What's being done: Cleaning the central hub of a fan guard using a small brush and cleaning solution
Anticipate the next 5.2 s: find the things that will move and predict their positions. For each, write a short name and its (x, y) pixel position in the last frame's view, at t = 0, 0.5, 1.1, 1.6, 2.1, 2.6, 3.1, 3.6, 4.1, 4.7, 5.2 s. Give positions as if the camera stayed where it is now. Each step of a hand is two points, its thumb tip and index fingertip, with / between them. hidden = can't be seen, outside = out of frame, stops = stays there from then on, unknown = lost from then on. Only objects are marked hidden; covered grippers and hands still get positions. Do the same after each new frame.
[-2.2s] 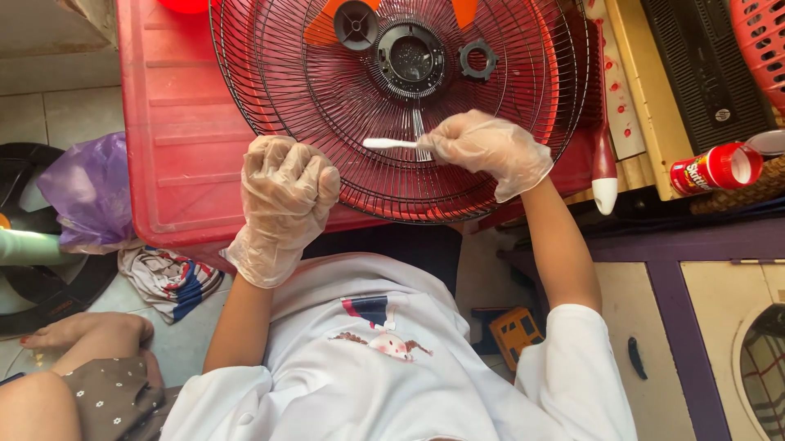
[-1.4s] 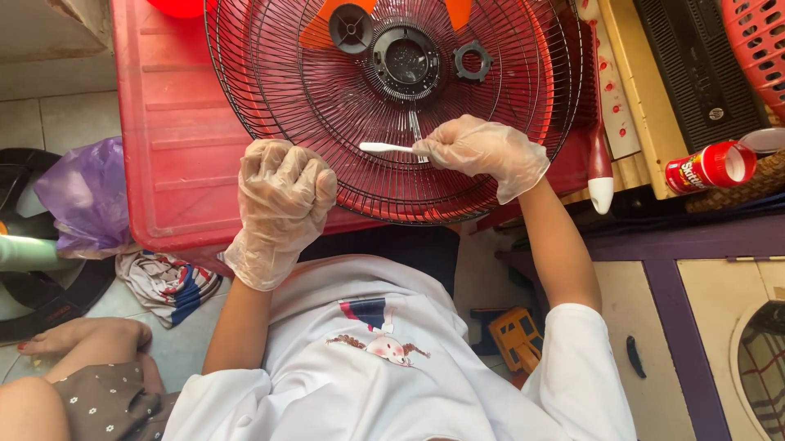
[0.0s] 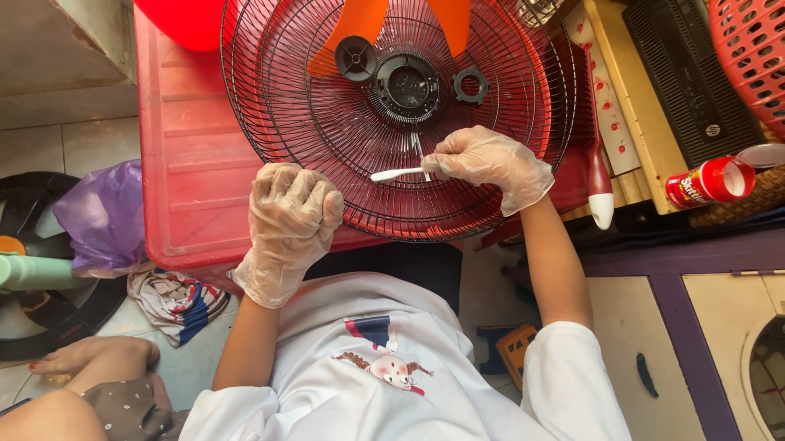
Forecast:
white toothbrush: (408, 172) (421, 134) (421, 133) (421, 139) (418, 154) (441, 130) (441, 146) (443, 177) (435, 133) (446, 103) (444, 110)
right hand: (430, 161)/(436, 176) (445, 131)/(450, 156) (441, 134)/(446, 152) (443, 140)/(447, 154) (441, 150)/(453, 173) (466, 128)/(473, 151) (466, 140)/(477, 163) (468, 167)/(472, 179) (445, 123)/(473, 144) (469, 102)/(480, 123) (465, 107)/(479, 131)

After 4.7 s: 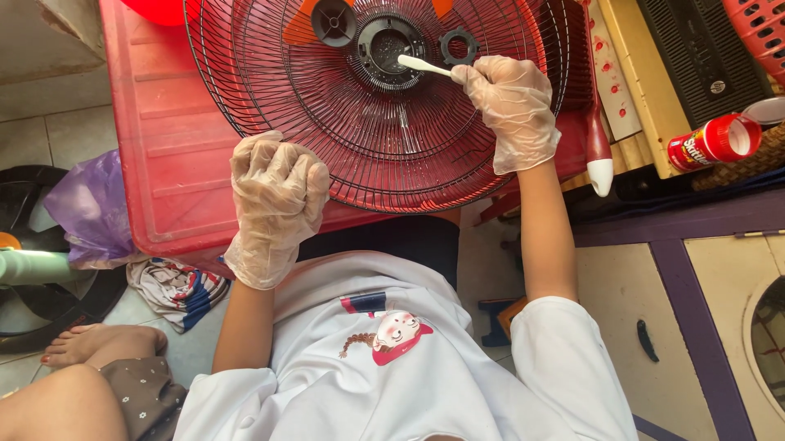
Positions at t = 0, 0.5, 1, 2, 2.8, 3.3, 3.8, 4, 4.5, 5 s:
white toothbrush: (435, 70) (434, 78) (410, 106) (406, 128) (455, 109) (420, 142) (466, 107) (401, 154) (401, 175) (422, 165)
left hand: (319, 161)/(318, 174) (319, 159)/(317, 175) (321, 160)/(316, 175) (323, 159)/(312, 181) (312, 158)/(307, 174) (320, 158)/(308, 178) (327, 168)/(313, 189) (338, 179)/(325, 197) stops
right hand: (459, 67)/(471, 90) (455, 73)/(471, 99) (428, 95)/(460, 126) (429, 120)/(442, 142) (474, 97)/(499, 106) (444, 133)/(468, 156) (488, 106)/(506, 146) (427, 149)/(443, 178) (438, 195)/(420, 179) (442, 167)/(459, 194)

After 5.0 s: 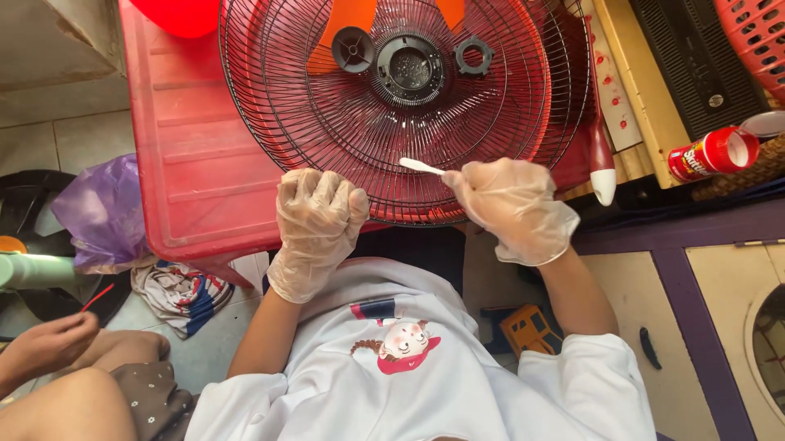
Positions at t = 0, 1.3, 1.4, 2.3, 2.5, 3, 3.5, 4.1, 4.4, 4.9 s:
white toothbrush: (433, 170) (452, 124) (428, 147) (417, 137) (431, 121) (441, 132) (425, 137) (417, 151) (437, 137) (433, 125)
right hand: (453, 173)/(469, 198) (481, 136)/(492, 149) (461, 143)/(461, 165) (441, 130)/(452, 166) (454, 117)/(472, 159) (466, 130)/(481, 165) (448, 129)/(463, 168) (441, 148)/(452, 179) (456, 137)/(467, 167) (458, 123)/(472, 156)

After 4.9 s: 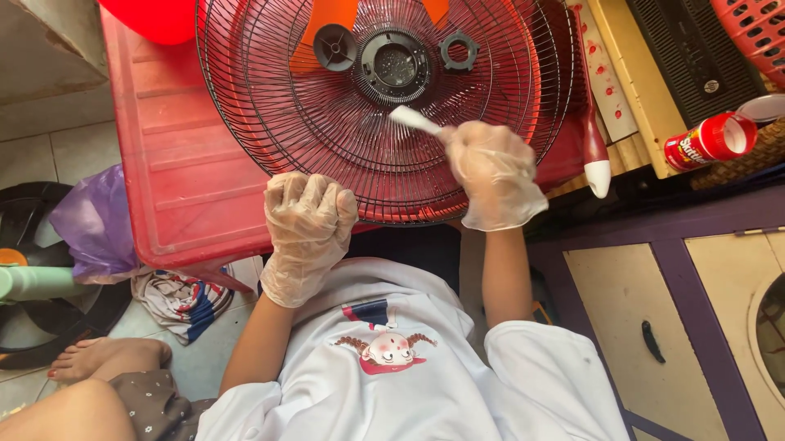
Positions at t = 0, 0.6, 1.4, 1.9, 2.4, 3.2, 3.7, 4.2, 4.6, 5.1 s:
white toothbrush: (426, 125) (430, 133) (415, 148) (441, 122) (423, 137) (438, 123) (417, 145) (437, 132) (418, 148) (455, 127)
right hand: (450, 123)/(466, 155) (449, 133)/(464, 166) (441, 148)/(450, 176) (478, 126)/(483, 157) (445, 135)/(461, 167) (461, 124)/(469, 156) (440, 139)/(457, 170) (462, 128)/(474, 165) (444, 145)/(456, 180) (447, 141)/(462, 173)

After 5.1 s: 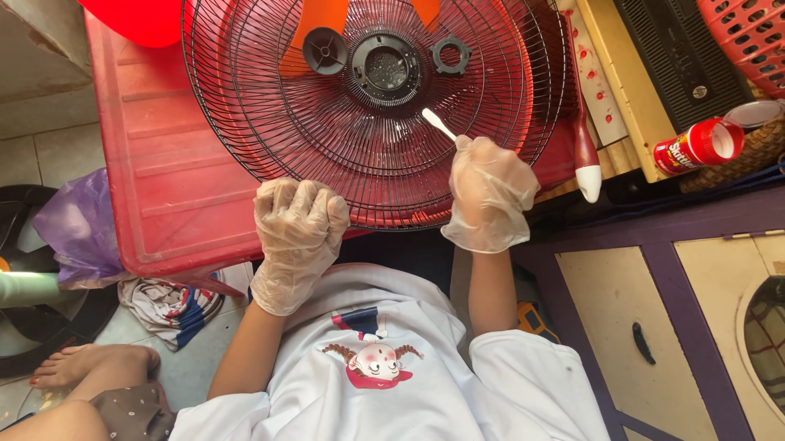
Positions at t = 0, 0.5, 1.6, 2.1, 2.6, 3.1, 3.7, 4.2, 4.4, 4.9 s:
white toothbrush: (446, 131) (430, 122) (426, 134) (432, 163) (422, 132) (418, 130) (423, 109) (421, 120) (424, 139) (419, 124)
black wire fan guard: (385, 67) (383, 67) (386, 69) (378, 74) (373, 73) (376, 66) (372, 73) stops
left hand: (340, 191)/(328, 211) (343, 190)/(328, 209) (343, 192)/(331, 213) (313, 181)/(300, 208) (310, 178)/(300, 203) (305, 186)/(258, 145) (320, 212)/(295, 157) (330, 213)/(293, 160) (317, 216)/(292, 155) (303, 195)/(291, 151)
right hand: (438, 145)/(453, 177) (451, 135)/(462, 159) (455, 146)/(455, 149) (478, 155)/(465, 158) (458, 130)/(451, 136) (451, 126)/(462, 151) (453, 101)/(453, 107) (448, 119)/(453, 117) (449, 131)/(454, 134) (450, 115)/(447, 131)

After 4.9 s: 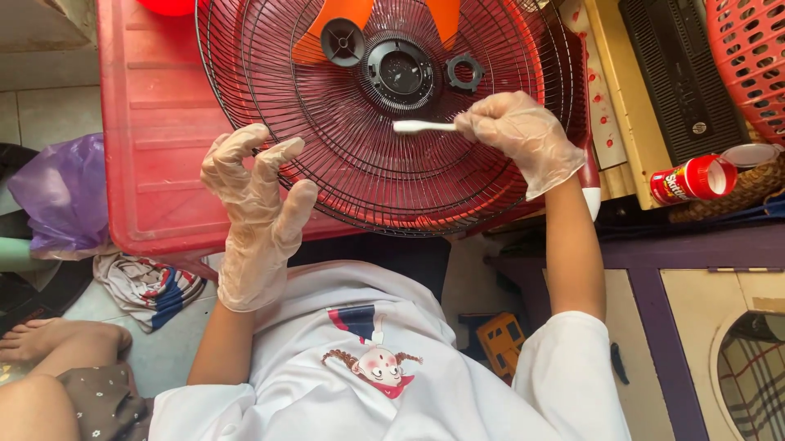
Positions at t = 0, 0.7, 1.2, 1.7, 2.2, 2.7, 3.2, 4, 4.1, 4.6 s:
white toothbrush: (433, 126) (427, 138) (429, 120) (423, 150) (422, 148) (396, 164) (399, 132) (401, 133) (402, 134) (408, 134)
left hand: (321, 186)/(309, 140) (312, 171)/(301, 139) (311, 172)/(304, 148) (311, 165)/(305, 143) (308, 172)/(299, 140) (290, 160)/(290, 147) (288, 158)/(289, 148) (440, 240)/(444, 215) (441, 243)/(443, 215) (435, 229)/(433, 218)
right hand: (466, 121)/(460, 136) (463, 125)/(459, 142) (461, 117)/(465, 142) (463, 148)/(461, 164) (458, 146)/(451, 159) (434, 161)/(434, 174) (429, 124)/(450, 155) (428, 133)/(454, 160) (425, 131)/(450, 157) (438, 128)/(462, 158)

